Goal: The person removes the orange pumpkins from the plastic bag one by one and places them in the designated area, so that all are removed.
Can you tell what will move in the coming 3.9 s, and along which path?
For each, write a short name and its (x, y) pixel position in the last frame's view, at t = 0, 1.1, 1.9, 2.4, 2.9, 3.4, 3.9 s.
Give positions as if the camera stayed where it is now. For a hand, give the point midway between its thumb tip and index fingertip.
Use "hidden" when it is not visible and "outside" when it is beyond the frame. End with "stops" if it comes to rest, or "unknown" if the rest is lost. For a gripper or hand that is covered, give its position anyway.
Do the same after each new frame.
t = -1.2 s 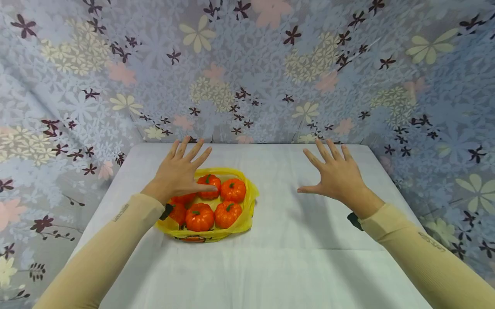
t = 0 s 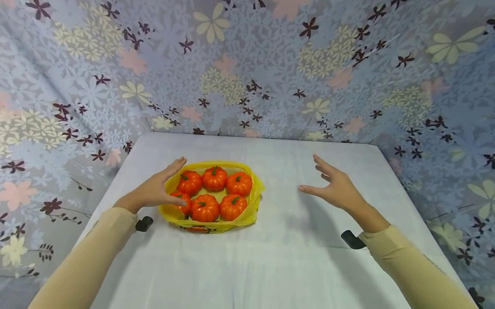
small orange pumpkin: (233, 207) (233, 207) (233, 207) (234, 206) (234, 206) (239, 197) (268, 189)
left hand: (194, 180) (187, 190) unknown
right hand: (313, 171) (255, 189) (244, 204) (244, 207) (242, 205) (249, 196) (277, 189)

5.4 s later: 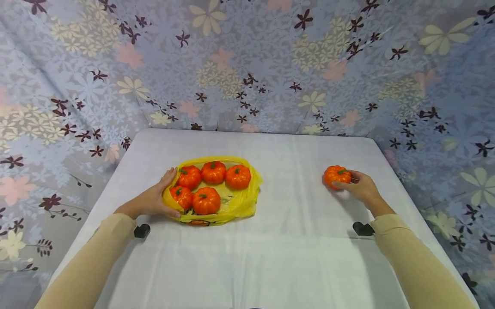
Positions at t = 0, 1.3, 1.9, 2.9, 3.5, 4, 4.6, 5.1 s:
small orange pumpkin: (237, 177) (237, 177) (237, 177) (241, 181) (286, 166) (310, 170) (313, 175) (313, 177)
right hand: (347, 175) (275, 157) (246, 169) (245, 178) (291, 165) (314, 167) (316, 172) (316, 168)

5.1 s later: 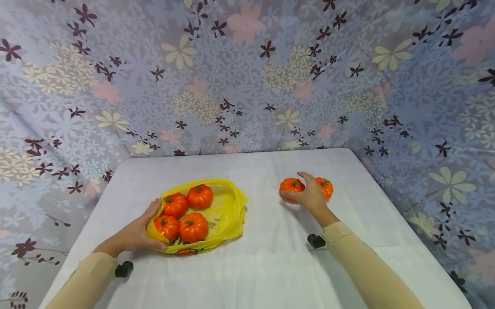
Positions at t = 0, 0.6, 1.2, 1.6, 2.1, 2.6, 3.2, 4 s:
small orange pumpkin: (193, 227) (193, 227) (193, 227) (193, 227) (193, 227) (192, 226) (202, 211) (256, 179)
right hand: (297, 180) (266, 174) (232, 190) (214, 205) (201, 221) (200, 222) (210, 207) (264, 177)

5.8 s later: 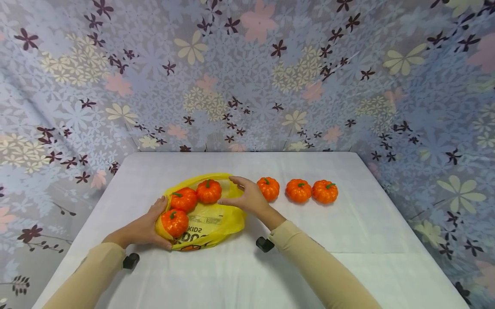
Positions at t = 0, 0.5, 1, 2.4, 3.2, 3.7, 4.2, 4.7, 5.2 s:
small orange pumpkin: (175, 223) (175, 223) (175, 223) (177, 222) (207, 202) (250, 195) (299, 203) (327, 212) (330, 218)
right hand: (230, 188) (216, 198) (198, 213) (186, 218) (217, 199) (261, 194) (309, 202) (338, 211) (341, 218)

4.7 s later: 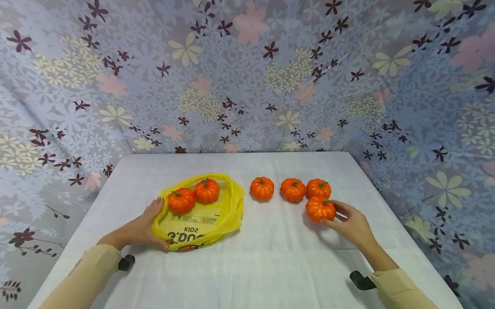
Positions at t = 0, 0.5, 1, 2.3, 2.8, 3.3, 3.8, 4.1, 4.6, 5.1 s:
small orange pumpkin: (207, 191) (207, 191) (207, 191) (207, 191) (206, 190) (204, 189) (206, 188) (213, 181) (249, 187) (284, 203)
right hand: (331, 209) (334, 215) (338, 197) (226, 178) (210, 185) (210, 187) (212, 185) (220, 180) (253, 187) (289, 202)

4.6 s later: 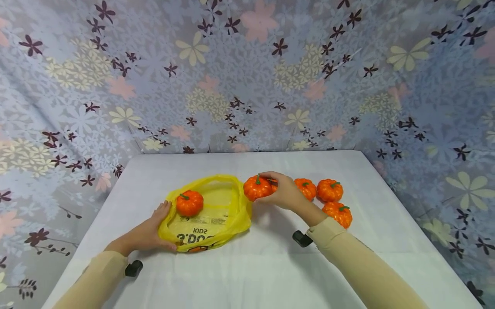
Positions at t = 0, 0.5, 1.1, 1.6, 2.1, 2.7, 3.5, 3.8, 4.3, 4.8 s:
small orange pumpkin: (258, 189) (295, 205) (307, 214) stops
right hand: (262, 188) (299, 203) (312, 213) (312, 212) (304, 193) (265, 181) (215, 198) (202, 202) (197, 202) (194, 204)

